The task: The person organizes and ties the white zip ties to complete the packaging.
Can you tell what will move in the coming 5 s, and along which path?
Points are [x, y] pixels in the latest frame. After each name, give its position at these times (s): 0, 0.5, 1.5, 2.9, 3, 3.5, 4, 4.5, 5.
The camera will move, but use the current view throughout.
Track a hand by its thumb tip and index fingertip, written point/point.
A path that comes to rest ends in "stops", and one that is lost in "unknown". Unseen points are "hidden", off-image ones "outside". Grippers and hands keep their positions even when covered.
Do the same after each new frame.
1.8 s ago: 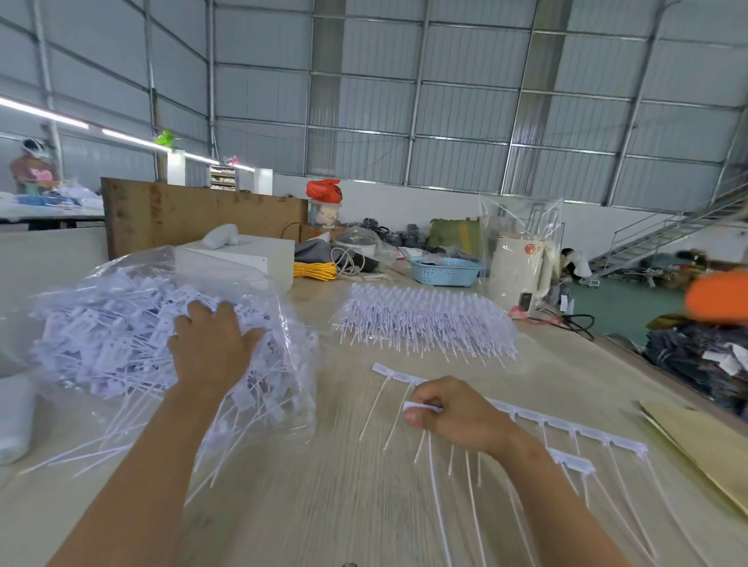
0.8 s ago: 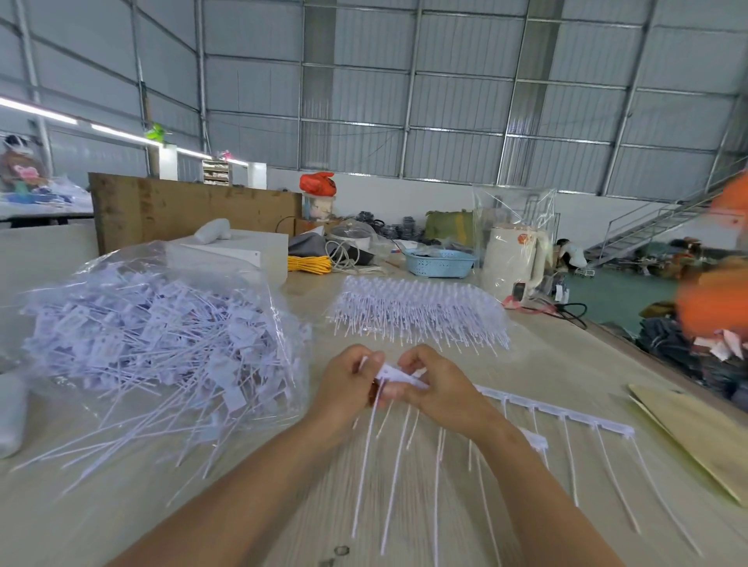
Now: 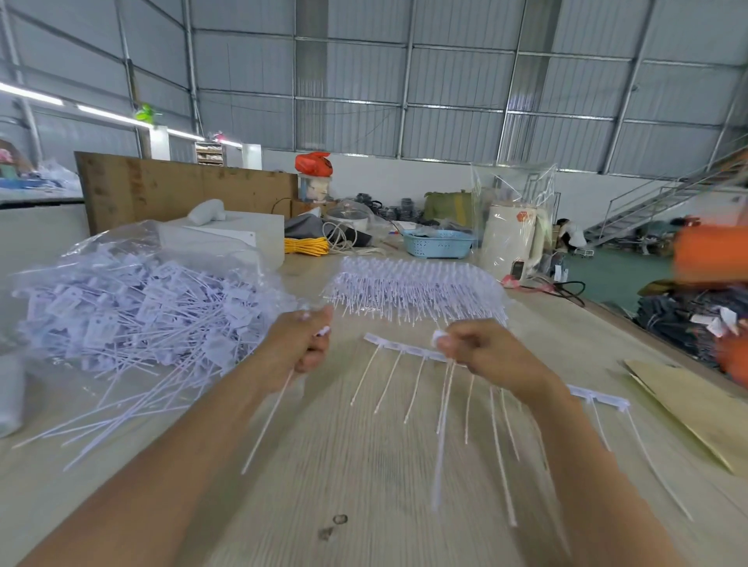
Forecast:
short strip of white zip ties: [473, 380] [405, 380] [449, 387] [400, 385] [401, 381] [405, 380] [491, 396] [387, 375] [382, 370]
left hand: [336, 309]/[327, 324] [380, 321]/[378, 346] [275, 303]/[261, 316] [371, 325]/[382, 347] [376, 329]/[386, 352] [381, 320]/[372, 346] [344, 305]/[340, 323] [383, 312]/[395, 350] [368, 307]/[379, 336]
right hand: [430, 334]/[448, 355] [371, 355]/[377, 334] [409, 357]/[432, 372] [391, 359]/[395, 371] [393, 355]/[396, 366] [387, 343]/[398, 369] [436, 347]/[458, 368] [379, 355]/[363, 341] [372, 344]/[383, 366]

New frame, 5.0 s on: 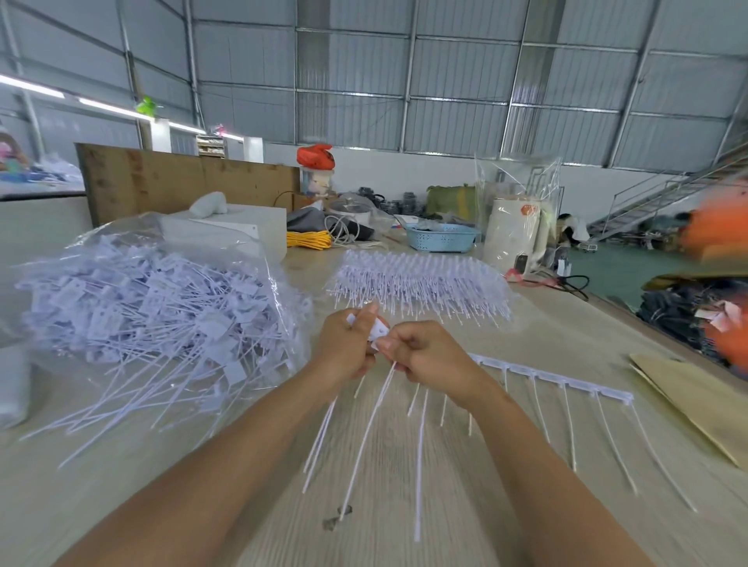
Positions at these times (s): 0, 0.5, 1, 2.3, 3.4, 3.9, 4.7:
short strip of white zip ties: [386, 362] [440, 369] [424, 371] [388, 352] [385, 374] hidden hidden
long strip of white zip ties: [498, 365] [498, 365] [498, 365] [498, 365] [498, 365] [498, 365] [461, 362]
left hand: [372, 299]/[383, 328] [295, 273]/[277, 309] [262, 304]/[226, 269] [387, 311]/[387, 333] [402, 359]/[418, 347] [182, 288]/[180, 280] [362, 334]/[389, 323]
right hand: [376, 337]/[387, 359] [417, 326]/[437, 349] [399, 337]/[412, 361] [387, 331]/[407, 355] [385, 324]/[377, 326] [424, 313]/[420, 317] [451, 371]/[459, 361]

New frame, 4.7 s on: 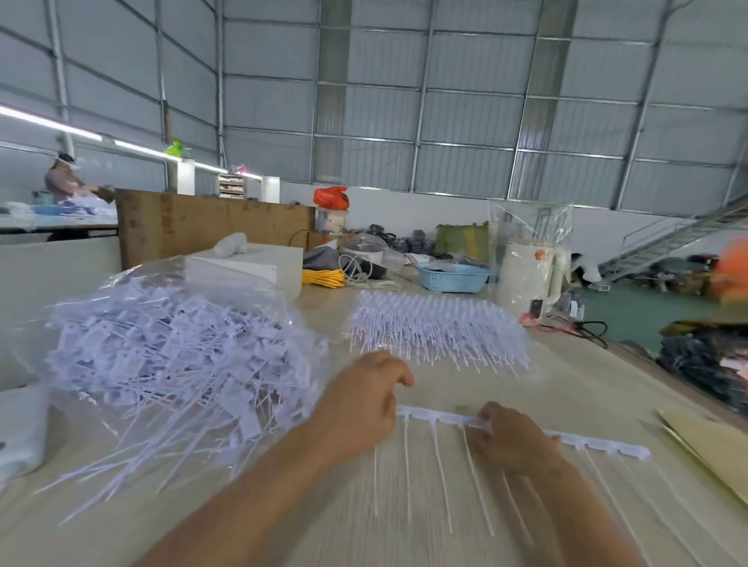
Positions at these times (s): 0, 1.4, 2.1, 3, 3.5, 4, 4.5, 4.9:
long strip of white zip ties: [491, 427] [542, 484] [538, 461] [505, 470] [530, 459] [506, 464] [487, 456] [474, 450]
left hand: [383, 385]/[409, 374] [401, 366]/[388, 397] [392, 357]/[385, 377] [382, 342]/[397, 375] [323, 299]/[339, 336] [258, 322]/[239, 307] [397, 339]/[390, 339] [399, 358]/[397, 389]
right hand: [471, 425]/[479, 414] [393, 391]/[399, 418] [410, 408]/[442, 431] [389, 390]/[390, 395] [420, 420]/[451, 437] [400, 408]/[416, 430] [400, 410]/[389, 393] [397, 392]/[401, 409]

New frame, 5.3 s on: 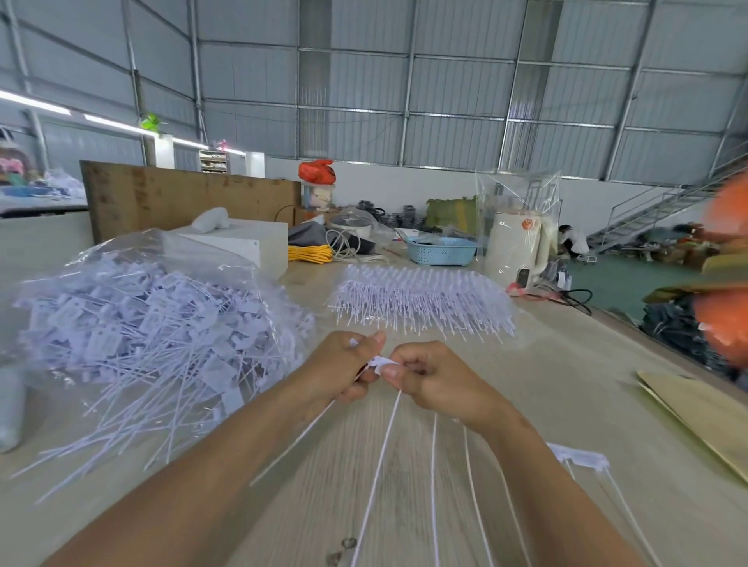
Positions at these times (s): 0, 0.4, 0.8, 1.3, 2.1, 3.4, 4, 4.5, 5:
long strip of white zip ties: [462, 421] [499, 407] [443, 404] [442, 408] [472, 412] [433, 398] [456, 399] [416, 398] [418, 398]
left hand: [384, 331]/[371, 362] [322, 308]/[320, 326] [388, 338]/[379, 368] [394, 336]/[369, 359] [237, 311]/[205, 289] [383, 327]/[371, 354] [373, 323]/[358, 344] [390, 321]/[398, 366] [386, 328]/[378, 355]
right hand: [381, 365]/[393, 386] [435, 330]/[444, 352] [375, 376]/[378, 351] [382, 369]/[378, 381] [405, 372]/[425, 387] [385, 366]/[391, 379] [410, 372]/[436, 385] [391, 374]/[377, 351] [381, 365]/[387, 380]

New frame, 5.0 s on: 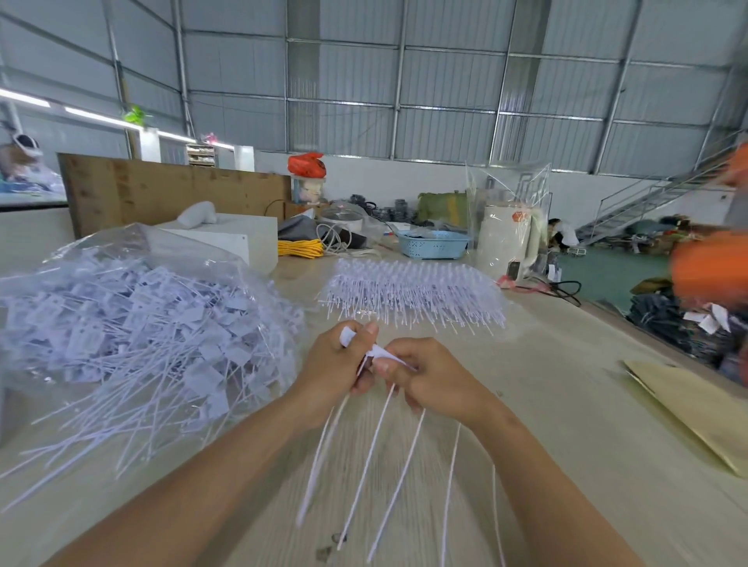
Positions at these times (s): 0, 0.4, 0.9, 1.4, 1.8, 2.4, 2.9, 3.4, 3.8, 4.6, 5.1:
long strip of white zip ties: [409, 392] [468, 400] [436, 393] [429, 389] [407, 366] [399, 380] [408, 383] [397, 387] [397, 382] [422, 391] [397, 375]
left hand: [376, 321]/[369, 349] [339, 288]/[312, 323] [244, 286]/[188, 282] [278, 264]/[274, 256] [378, 332]/[381, 347] [376, 327]/[377, 352] [386, 330]/[375, 356] [378, 313]/[393, 361] [388, 336]/[383, 355] [198, 241]/[176, 247] [238, 271]/[233, 250]
right hand: [372, 359]/[378, 374] [413, 362]/[441, 375] [390, 365]/[419, 378] [379, 357]/[397, 371] [369, 380]/[395, 342] [377, 359]/[389, 374] [388, 364]/[407, 380] [387, 373]/[372, 362] [378, 364]/[389, 375] [391, 357]/[412, 375] [389, 379]/[373, 352]

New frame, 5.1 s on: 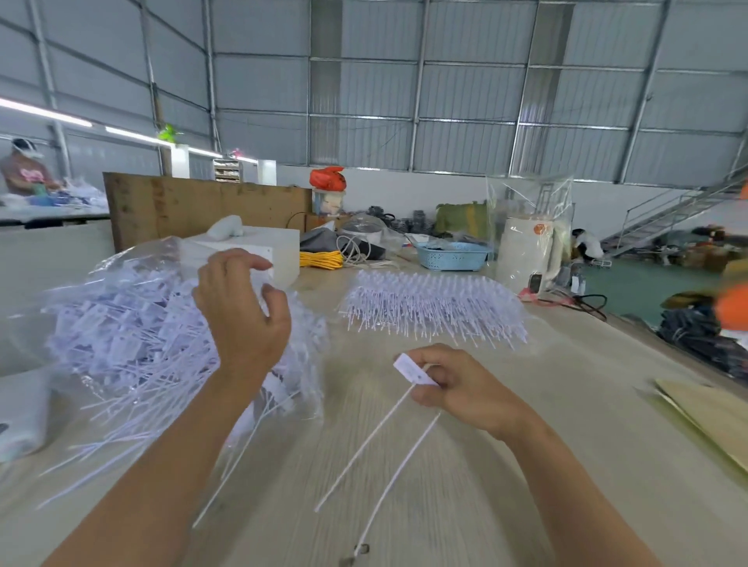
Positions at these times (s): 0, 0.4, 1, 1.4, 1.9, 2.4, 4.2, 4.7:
long strip of white zip ties: [418, 388] [400, 378] [418, 387] [406, 382] [279, 385] hidden hidden hidden
flat clear pack of zip tie strips: [434, 306] [434, 306] [434, 306] [434, 306] [434, 306] [430, 299] [461, 345] [458, 334]
left hand: [268, 284]/[263, 264] [401, 334]/[401, 362] [418, 356]/[404, 382] [425, 324]/[447, 364] [292, 355]/[307, 348] [237, 345]/[233, 329] [348, 297]/[341, 312] [349, 288]/[352, 307]
right hand: [410, 392]/[394, 365] [398, 372]/[409, 341] [416, 379]/[419, 395] [400, 344]/[398, 356] [402, 359]/[408, 372] [404, 330]/[423, 314] [375, 367]/[393, 340] [445, 340]/[439, 342]

